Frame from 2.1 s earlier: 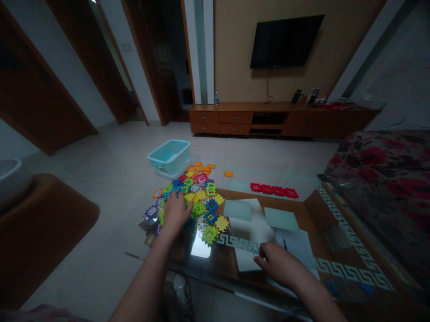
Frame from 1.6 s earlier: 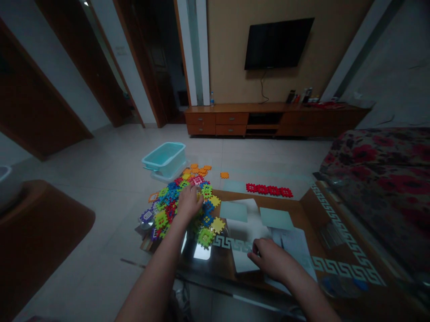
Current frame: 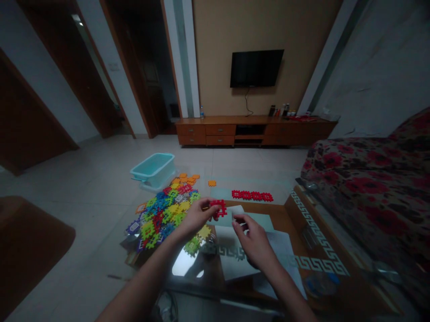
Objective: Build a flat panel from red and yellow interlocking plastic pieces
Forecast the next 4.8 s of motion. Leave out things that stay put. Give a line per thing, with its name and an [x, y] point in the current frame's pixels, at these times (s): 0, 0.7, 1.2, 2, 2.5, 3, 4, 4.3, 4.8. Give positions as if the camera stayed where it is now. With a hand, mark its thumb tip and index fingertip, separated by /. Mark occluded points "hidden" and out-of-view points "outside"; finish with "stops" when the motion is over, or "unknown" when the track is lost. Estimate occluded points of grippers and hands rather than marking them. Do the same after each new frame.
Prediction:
red square interlocking piece: [218, 208] [234, 215] [233, 216] [234, 215] [235, 218] [232, 224] [230, 218] stops
red square interlocking piece: [185, 189] [185, 189] [185, 189] [190, 186] [194, 188] [210, 220] [219, 215] [223, 216] [226, 219]
left hand: [221, 205]/[220, 205] [201, 206]/[201, 205] [183, 195]/[181, 189] [187, 190]/[185, 186] [195, 185]/[193, 188] [214, 219]/[209, 214] [216, 213]/[218, 216] [223, 222]/[224, 217] [228, 227]/[226, 218]

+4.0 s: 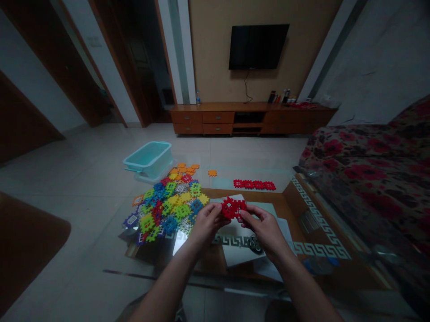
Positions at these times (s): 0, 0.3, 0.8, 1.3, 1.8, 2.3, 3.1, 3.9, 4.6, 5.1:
red square interlocking piece: [239, 210] [238, 209] [238, 212] [234, 212] [237, 215] [238, 219] [234, 224] stops
red square interlocking piece: [229, 209] [235, 210] [237, 212] [234, 211] [236, 215] [237, 219] [233, 223] stops
left hand: [222, 205]/[224, 208] [231, 215]/[230, 209] [236, 220]/[232, 210] [237, 221]/[232, 209] [238, 228]/[235, 213] [235, 219]/[238, 217] [235, 220]/[236, 225] [235, 220]/[237, 225] [235, 222]/[238, 228] [237, 226]/[238, 231]
right hand: [240, 210]/[240, 207] [242, 210]/[243, 205] [238, 214]/[238, 210] [239, 222]/[234, 201] [237, 227]/[233, 206] [240, 228]/[233, 208] [236, 233]/[230, 209] [239, 232]/[232, 213] [239, 232]/[232, 214] [240, 236]/[231, 215]

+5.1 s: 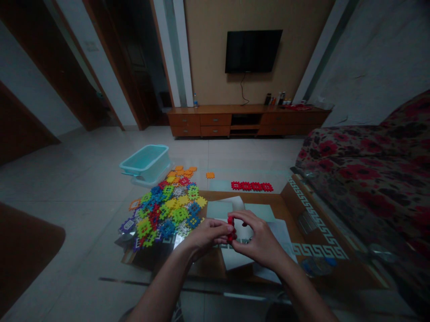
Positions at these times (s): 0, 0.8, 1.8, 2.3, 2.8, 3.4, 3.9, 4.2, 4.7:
red square interlocking piece: [231, 228] [220, 210] [223, 210] [223, 210] [223, 210] [240, 198] [271, 194] stops
red square interlocking piece: [230, 228] [219, 210] [222, 210] [221, 210] [222, 210] [239, 199] [270, 195] stops
left hand: [234, 229]/[235, 233] [219, 207]/[221, 209] [224, 211]/[225, 211] [224, 212]/[225, 210] [224, 211]/[225, 210] [218, 206]/[223, 207] [214, 204]/[220, 205] [215, 201]/[222, 203] [215, 199]/[223, 202]
right hand: [237, 239]/[228, 218] [226, 223]/[228, 217] [226, 221]/[226, 218] [226, 220]/[226, 217] [226, 220]/[226, 218] [241, 206]/[243, 206] [271, 201]/[276, 202] stops

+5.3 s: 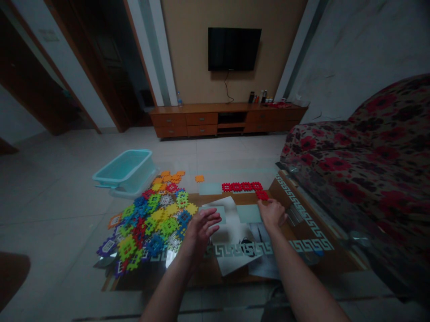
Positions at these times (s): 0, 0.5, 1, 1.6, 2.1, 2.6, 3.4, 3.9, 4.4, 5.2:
left hand: [204, 210]/[215, 210] [204, 210]/[214, 210] [203, 209]/[213, 210] [203, 209]/[213, 210] [202, 209]/[213, 210] [201, 209]/[212, 210] [201, 209]/[212, 209] [201, 209]/[212, 211] [208, 223]/[201, 217] [153, 225]/[143, 221]
right hand: [262, 201]/[268, 201] [262, 201]/[268, 202] [262, 201]/[268, 201] [262, 200]/[268, 201] [261, 200]/[267, 201] [261, 201]/[268, 201] [261, 200]/[268, 201] [261, 201]/[268, 201] [264, 206]/[266, 203] [236, 249]/[236, 245]

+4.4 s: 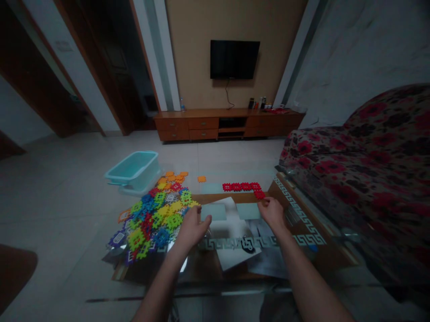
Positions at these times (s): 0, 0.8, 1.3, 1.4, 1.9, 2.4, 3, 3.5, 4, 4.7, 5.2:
red square interlocking piece: [175, 186] [175, 186] [175, 186] [175, 186] [175, 186] [178, 186] [177, 187] [200, 193] [222, 215] [229, 214] [228, 213]
left hand: [211, 215]/[205, 211] [161, 218]/[151, 215] [175, 224]/[165, 213] [174, 223]/[165, 212] [178, 210]/[170, 203] [178, 193]/[177, 189] [177, 188]/[175, 182] [205, 194]/[199, 191] [224, 212]/[223, 210] [199, 202]/[198, 199] [157, 193]/[155, 192]
right hand: [262, 203]/[264, 201] [236, 239]/[236, 236] [234, 241]/[234, 238] [234, 241]/[234, 238] [231, 239]/[231, 236] [231, 237]/[230, 234] [230, 236]/[228, 233] [230, 230]/[228, 225] [230, 215]/[227, 210] [234, 213]/[232, 209] [235, 210]/[231, 207]

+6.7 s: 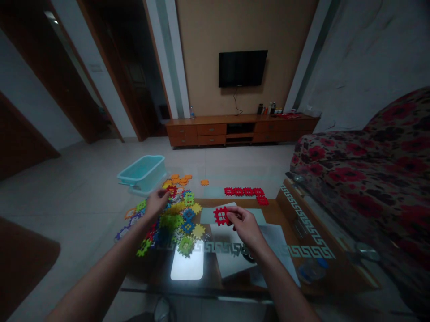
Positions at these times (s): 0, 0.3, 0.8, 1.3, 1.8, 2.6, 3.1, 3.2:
red square interlocking piece: [222, 216] [225, 219] [230, 216] [227, 218] [223, 220] [221, 223] stops
red square interlocking piece: [172, 191] [184, 201] [204, 214] [203, 219] [204, 221] [210, 223] [212, 226] [212, 226]
left hand: [171, 192]/[169, 193] [185, 204]/[179, 201] [206, 216]/[200, 206] [208, 220]/[203, 219] [207, 218]/[204, 217] [211, 229]/[210, 222] [214, 235]/[212, 223] [214, 235]/[213, 222]
right hand: [227, 212]/[226, 211] [231, 214]/[229, 212] [235, 212]/[234, 210] [227, 220]/[230, 212] [224, 217]/[228, 214] [222, 219]/[225, 217] [220, 222]/[220, 219] [220, 223]/[219, 220]

